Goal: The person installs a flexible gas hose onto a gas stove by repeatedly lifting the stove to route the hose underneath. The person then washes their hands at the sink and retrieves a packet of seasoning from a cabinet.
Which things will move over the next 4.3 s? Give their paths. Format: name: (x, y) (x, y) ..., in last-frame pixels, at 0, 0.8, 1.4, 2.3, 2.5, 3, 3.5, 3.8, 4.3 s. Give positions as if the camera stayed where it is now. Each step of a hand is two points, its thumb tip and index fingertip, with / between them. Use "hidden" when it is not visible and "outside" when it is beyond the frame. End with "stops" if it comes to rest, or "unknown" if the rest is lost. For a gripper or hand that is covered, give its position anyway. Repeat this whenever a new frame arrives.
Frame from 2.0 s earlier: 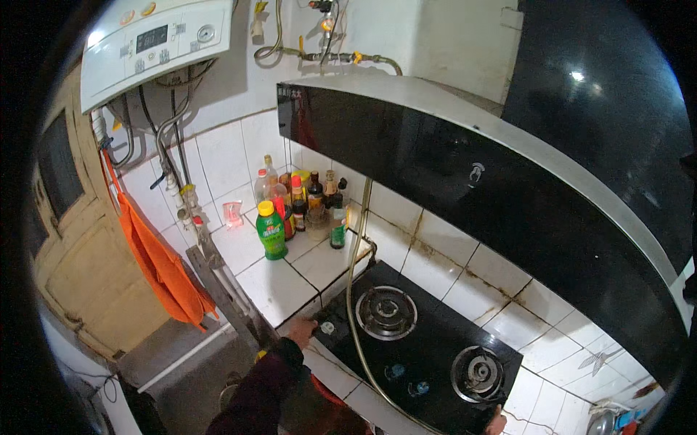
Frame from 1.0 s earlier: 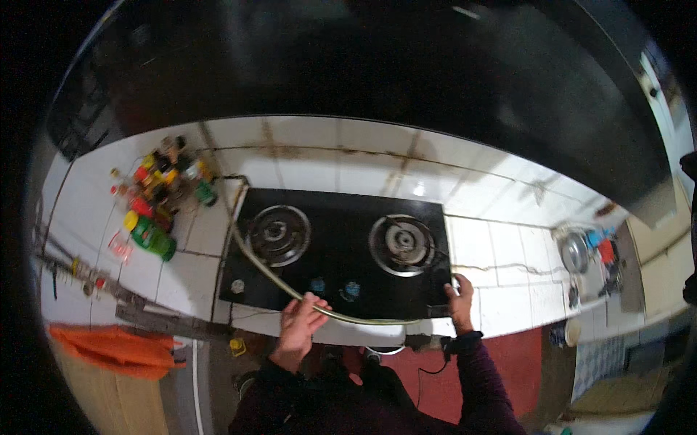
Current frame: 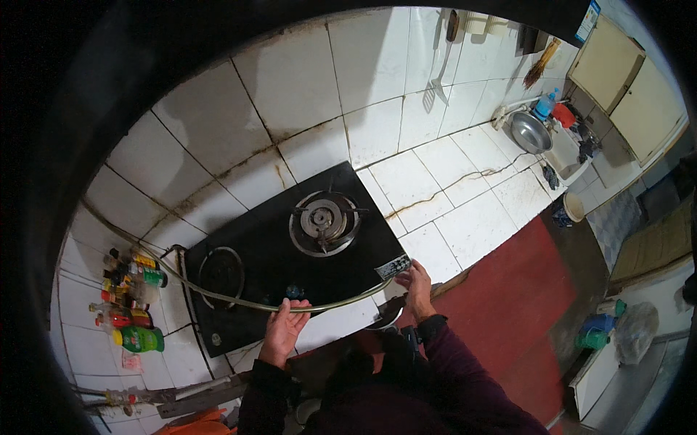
black two-burner gas stove: (283, 259) (282, 256) (271, 267) (280, 252) (279, 252) (274, 258) (278, 264) (282, 260) (284, 255)
flexible yellowish gas hose: (245, 303) (288, 325) (240, 314) (253, 288) (250, 288) (241, 308) (250, 332) (246, 299) (240, 241)
left hand: (284, 301)/(296, 305) (382, 293)/(388, 292) (357, 285)/(366, 287) (398, 270)/(403, 277) (405, 264)/(407, 267) (402, 239)/(404, 245) (354, 248)/(348, 237) (337, 237)/(338, 234) (341, 205)/(340, 202)
right hand: (412, 267)/(407, 262) (405, 283)/(400, 258) (406, 271)/(405, 246) (419, 247)/(420, 229) (418, 241)/(417, 223) (419, 234)/(416, 214) (384, 227)/(389, 210) (389, 238)/(395, 240) (372, 221)/(376, 224)

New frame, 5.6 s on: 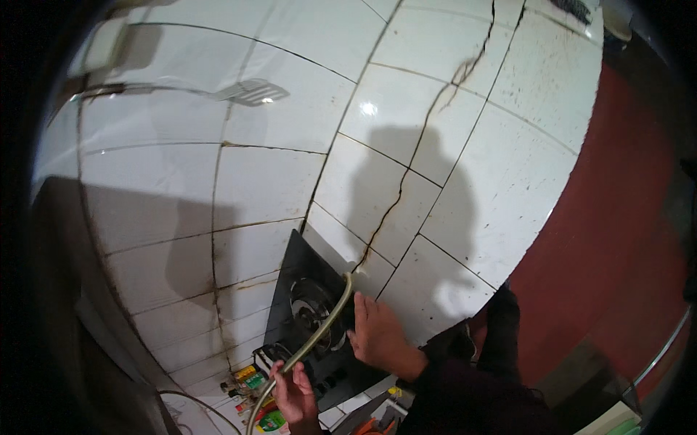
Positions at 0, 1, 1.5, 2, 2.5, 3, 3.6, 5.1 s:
black two-burner gas stove: (310, 337) (437, 258) (433, 262) (411, 276) (406, 277) (429, 269) (430, 285) (306, 346)
flexible yellowish gas hose: (289, 365) (281, 364) (257, 361) (240, 357) (233, 356) (237, 336) (210, 304) (206, 354)
left hand: (271, 374)/(277, 360) (252, 382)/(276, 376) (235, 387)/(246, 374) (226, 380)/(230, 364) (231, 381)/(224, 362) (229, 349)/(226, 339) (235, 279)/(236, 274) (229, 309)/(229, 307)
right hand: (352, 330)/(359, 297) (378, 365)/(380, 355) (383, 372)/(376, 354) (370, 388)/(358, 360) (370, 379)/(360, 357) (382, 372)/(376, 352) (382, 383)/(372, 358) (416, 347)/(405, 329)

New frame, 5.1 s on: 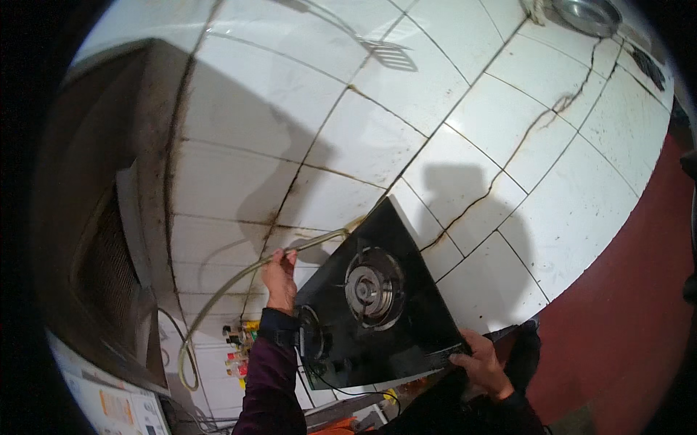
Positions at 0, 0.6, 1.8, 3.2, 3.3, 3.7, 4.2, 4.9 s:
black two-burner gas stove: (354, 310) (363, 322) (364, 305) (343, 337) stops
flexible yellowish gas hose: (231, 283) (253, 363) (260, 340) (289, 339) (288, 330) (308, 338) (305, 332) (303, 325)
left hand: (278, 251)/(278, 249) (283, 306)/(287, 287) (332, 355)/(322, 352) (269, 318)/(263, 312) (269, 310)/(263, 305) (275, 305)/(283, 305) (308, 336)/(313, 336) (289, 332)/(295, 327)
right hand: (454, 358)/(452, 336) (464, 305)/(472, 311) (245, 315)/(247, 295) (306, 325)/(306, 316) (306, 315)/(304, 306) (325, 322)/(324, 317) (323, 322)/(319, 316) (327, 273)/(321, 266)

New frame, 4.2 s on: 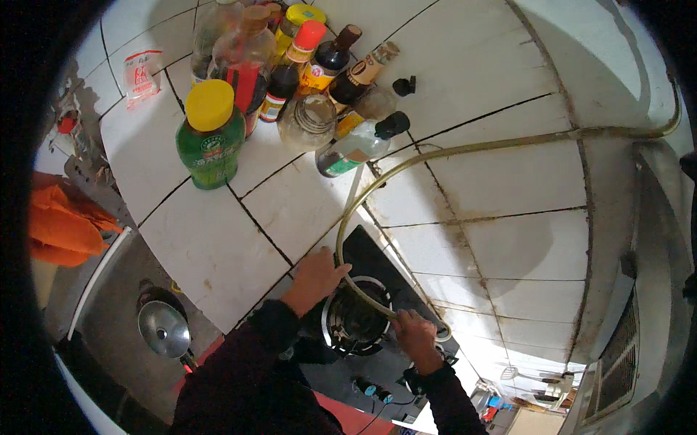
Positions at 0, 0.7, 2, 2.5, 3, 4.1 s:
black two-burner gas stove: (372, 346) (372, 346) (380, 350) (387, 345) (384, 347) (386, 361)
flexible yellowish gas hose: (340, 245) (352, 239) (356, 237) (349, 237) (349, 237) (352, 362)
left hand: (349, 271)/(332, 256) (364, 251)/(362, 247) (348, 227)/(339, 230) (343, 227)/(333, 238) (341, 225)/(334, 228) (346, 307)/(336, 273)
right hand: (393, 322)/(400, 318) (438, 327)/(442, 319) (430, 374)/(441, 369) (368, 406)/(375, 396) (392, 411)/(376, 401) (388, 414)/(381, 407)

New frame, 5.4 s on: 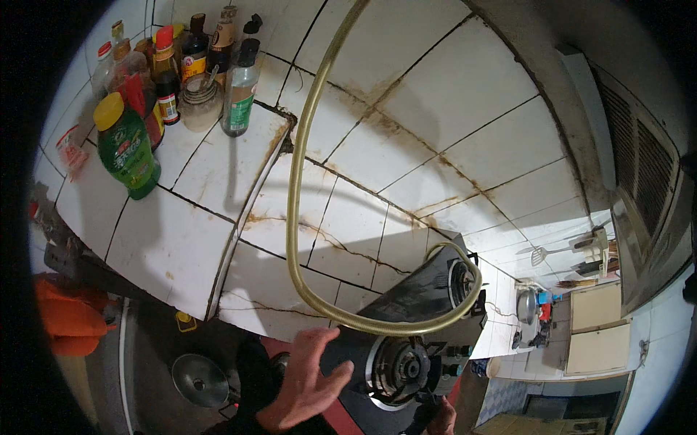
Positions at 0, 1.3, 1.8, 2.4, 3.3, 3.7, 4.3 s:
black two-burner gas stove: (419, 332) (346, 299) (426, 331) (412, 333) (402, 314) (394, 302) (389, 271)
left hand: (347, 368)/(334, 335) (348, 384)/(346, 357) outside (273, 244)/(288, 220) (304, 367)/(295, 353) (304, 318)/(289, 291) (288, 226)/(283, 214)
right hand: (443, 399)/(436, 403) (439, 417)/(432, 417) (436, 413)/(428, 414) (426, 414)/(418, 416) (396, 383)/(380, 382) (374, 378)/(349, 377) (328, 335)/(306, 341)

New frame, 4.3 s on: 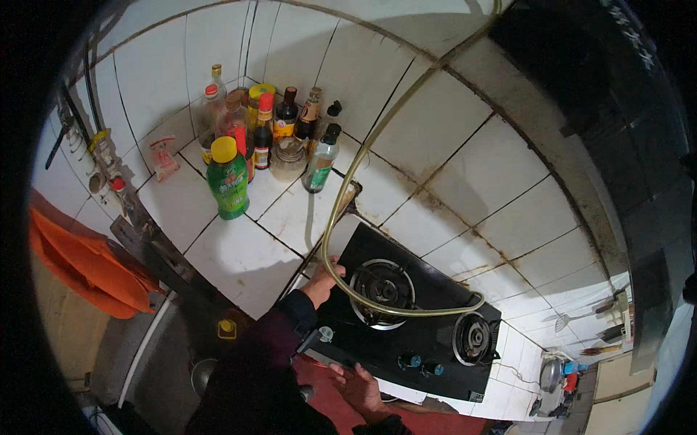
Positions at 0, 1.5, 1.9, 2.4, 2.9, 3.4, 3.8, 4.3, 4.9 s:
black two-burner gas stove: (419, 321) (407, 327) stops
flexible yellowish gas hose: (332, 272) (510, 315) (512, 268) (500, 259) (478, 295) (402, 268) (376, 246) (348, 248) (330, 274)
left hand: (343, 271)/(340, 261) (513, 295)/(507, 291) (528, 274)/(522, 269) (522, 280)/(525, 267) (510, 281)/(505, 279) (385, 263)/(378, 260) (366, 219)/(361, 201) (341, 205)/(337, 197) (336, 301)/(339, 294)
right hand: (357, 362)/(336, 365) (460, 375)/(458, 376) (449, 383)/(447, 382) (533, 317)/(541, 306) (524, 285)/(523, 273) (473, 264)/(471, 255) (449, 266)/(446, 262) (415, 288)/(414, 279) (420, 319)/(418, 296)

